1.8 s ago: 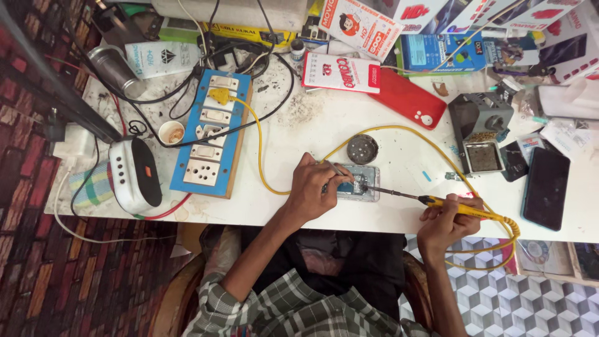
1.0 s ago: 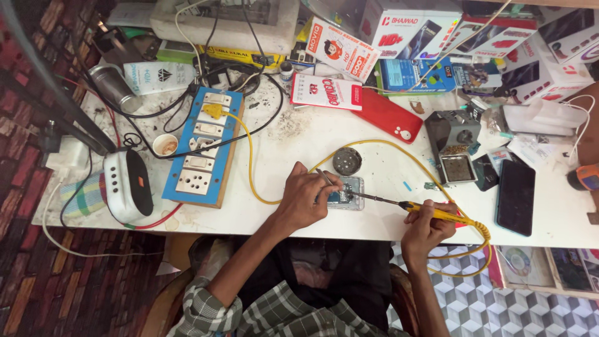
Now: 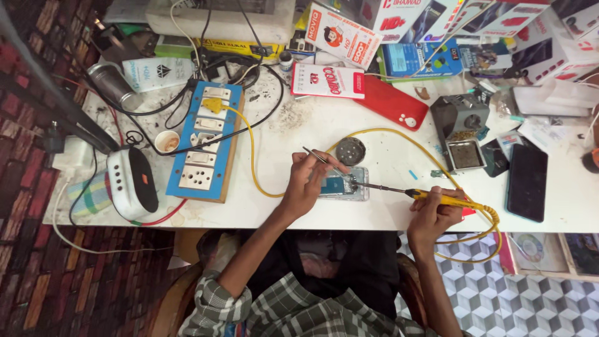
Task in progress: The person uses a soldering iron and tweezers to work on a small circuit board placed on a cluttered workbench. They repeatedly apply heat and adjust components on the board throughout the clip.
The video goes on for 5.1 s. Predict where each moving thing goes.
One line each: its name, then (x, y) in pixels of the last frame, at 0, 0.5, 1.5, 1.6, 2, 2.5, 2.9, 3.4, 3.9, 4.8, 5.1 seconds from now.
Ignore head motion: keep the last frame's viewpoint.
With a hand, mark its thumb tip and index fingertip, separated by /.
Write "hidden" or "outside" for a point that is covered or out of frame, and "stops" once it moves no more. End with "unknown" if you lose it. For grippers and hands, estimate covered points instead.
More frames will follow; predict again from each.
thin metal tweezers: (325, 162) (329, 162) (336, 171) (336, 171) (335, 173) (332, 173) (335, 175) stops
left hand: (326, 162)/(334, 163) (331, 166)/(337, 166) (337, 174)/(326, 185) (335, 176)/(329, 188) (337, 179)/(339, 186) stops
right hand: (437, 186)/(438, 193) (440, 187)/(438, 193) (440, 186)/(438, 193) (440, 185)/(436, 192) (440, 187)/(438, 195) (442, 188)/(440, 198) (443, 182)/(443, 189) (441, 177)/(436, 186) stops

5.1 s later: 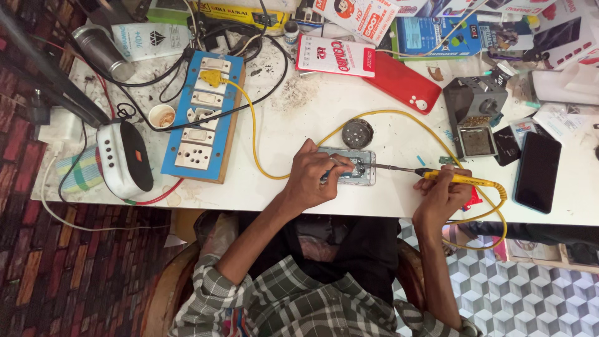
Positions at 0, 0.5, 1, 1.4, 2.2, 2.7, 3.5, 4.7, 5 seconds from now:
yellow soldering iron: (429, 173) (429, 171) (435, 188) (427, 184) (432, 179) stops
right hand: (450, 164)/(442, 172) (450, 161)/(444, 170) (464, 183)/(456, 186) (456, 177)/(448, 182) (460, 171)/(451, 175) (451, 166)/(447, 174) stops

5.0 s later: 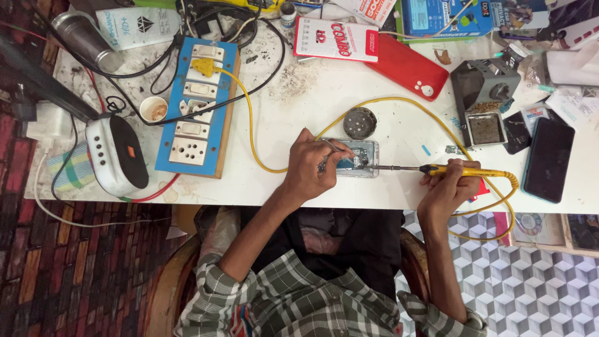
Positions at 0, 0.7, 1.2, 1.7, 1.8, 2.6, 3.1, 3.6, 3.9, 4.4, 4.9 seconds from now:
yellow soldering iron: (434, 169) (432, 170) (432, 171) (431, 168) (434, 169) (449, 162) (436, 164) stops
right hand: (459, 160)/(452, 166) (458, 161)/(452, 166) (459, 161)/(451, 166) (453, 164)/(452, 163) (456, 165)/(454, 164) (479, 154)/(464, 169) (462, 153)/(457, 163) stops

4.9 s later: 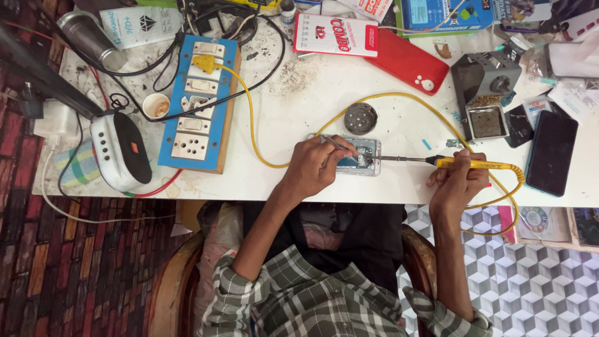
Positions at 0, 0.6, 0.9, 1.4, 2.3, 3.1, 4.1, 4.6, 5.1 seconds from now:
yellow soldering iron: (441, 162) (442, 160) (452, 159) (464, 162) (473, 155) (469, 161) (471, 155) (467, 170) (462, 176)
right hand: (466, 150)/(456, 161) (467, 150)/(461, 159) (483, 152)/(468, 160) (496, 160)/(480, 165) (506, 166)/(488, 164) (496, 164)/(485, 164) (508, 169)/(487, 160) (504, 166)/(480, 173) (490, 171)/(488, 175)

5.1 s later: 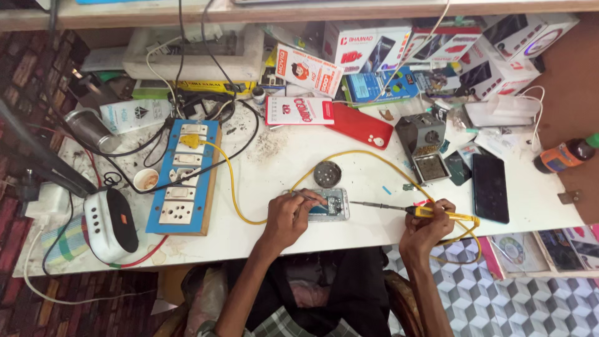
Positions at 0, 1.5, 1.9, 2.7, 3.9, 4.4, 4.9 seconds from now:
yellow soldering iron: (417, 211) (412, 186) (404, 201) (398, 202) (404, 197) (404, 203) (399, 208)
left hand: (310, 201)/(317, 204) (310, 202)/(309, 211) (309, 201)/(307, 212) (310, 203)/(298, 218) (310, 203)/(309, 214) (309, 201)/(311, 210) (314, 206)/(320, 209)
right hand: (438, 204)/(437, 207) (434, 187)/(423, 191) (429, 192)/(419, 201) (421, 191)/(414, 201) (428, 191)/(418, 200) (429, 194)/(419, 202) (422, 197)/(414, 206)

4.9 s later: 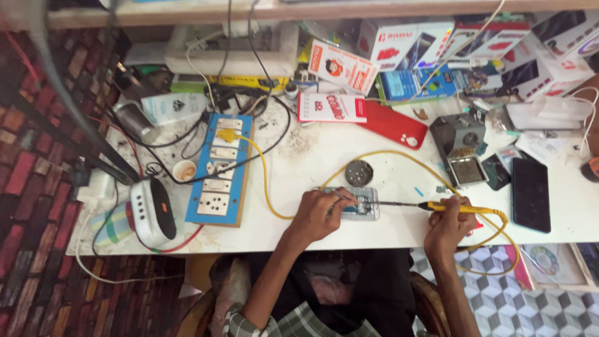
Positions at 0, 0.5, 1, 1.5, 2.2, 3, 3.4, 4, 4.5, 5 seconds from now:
left hand: (346, 199)/(352, 203) (347, 204)/(354, 208) (343, 203)/(347, 210) (340, 202)/(332, 213) (337, 200)/(344, 205) (337, 202)/(344, 205) (339, 198)/(343, 205) (337, 198)/(327, 210) (336, 195)/(331, 208) (335, 195)/(333, 207)
right hand: (457, 196)/(448, 205) (452, 198)/(441, 206) (453, 193)/(445, 204) (471, 198)/(454, 202) (464, 194)/(450, 205) (465, 199)/(451, 207) (468, 195)/(453, 205) (457, 189)/(453, 199) (449, 187)/(437, 194) (453, 189)/(440, 194)

